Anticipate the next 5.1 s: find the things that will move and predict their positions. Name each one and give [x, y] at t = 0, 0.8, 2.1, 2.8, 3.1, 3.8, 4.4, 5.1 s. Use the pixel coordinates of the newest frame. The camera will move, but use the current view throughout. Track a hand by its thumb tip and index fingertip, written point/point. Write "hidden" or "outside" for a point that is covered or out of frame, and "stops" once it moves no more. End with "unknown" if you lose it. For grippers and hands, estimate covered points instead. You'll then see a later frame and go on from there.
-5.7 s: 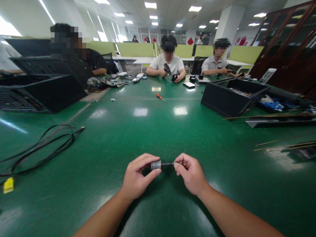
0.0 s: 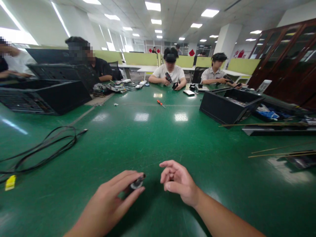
small silver motor with threaded shaft: [136, 184] [158, 171] [160, 171] [160, 171] [159, 171] stops
left hand: [141, 191]/[144, 182] [164, 178]/[161, 163] [163, 176]/[162, 166] [163, 176]/[162, 167] [163, 176]/[161, 167] stops
right hand: [164, 188]/[161, 168] [169, 177]/[168, 168] [166, 172]/[165, 174] stops

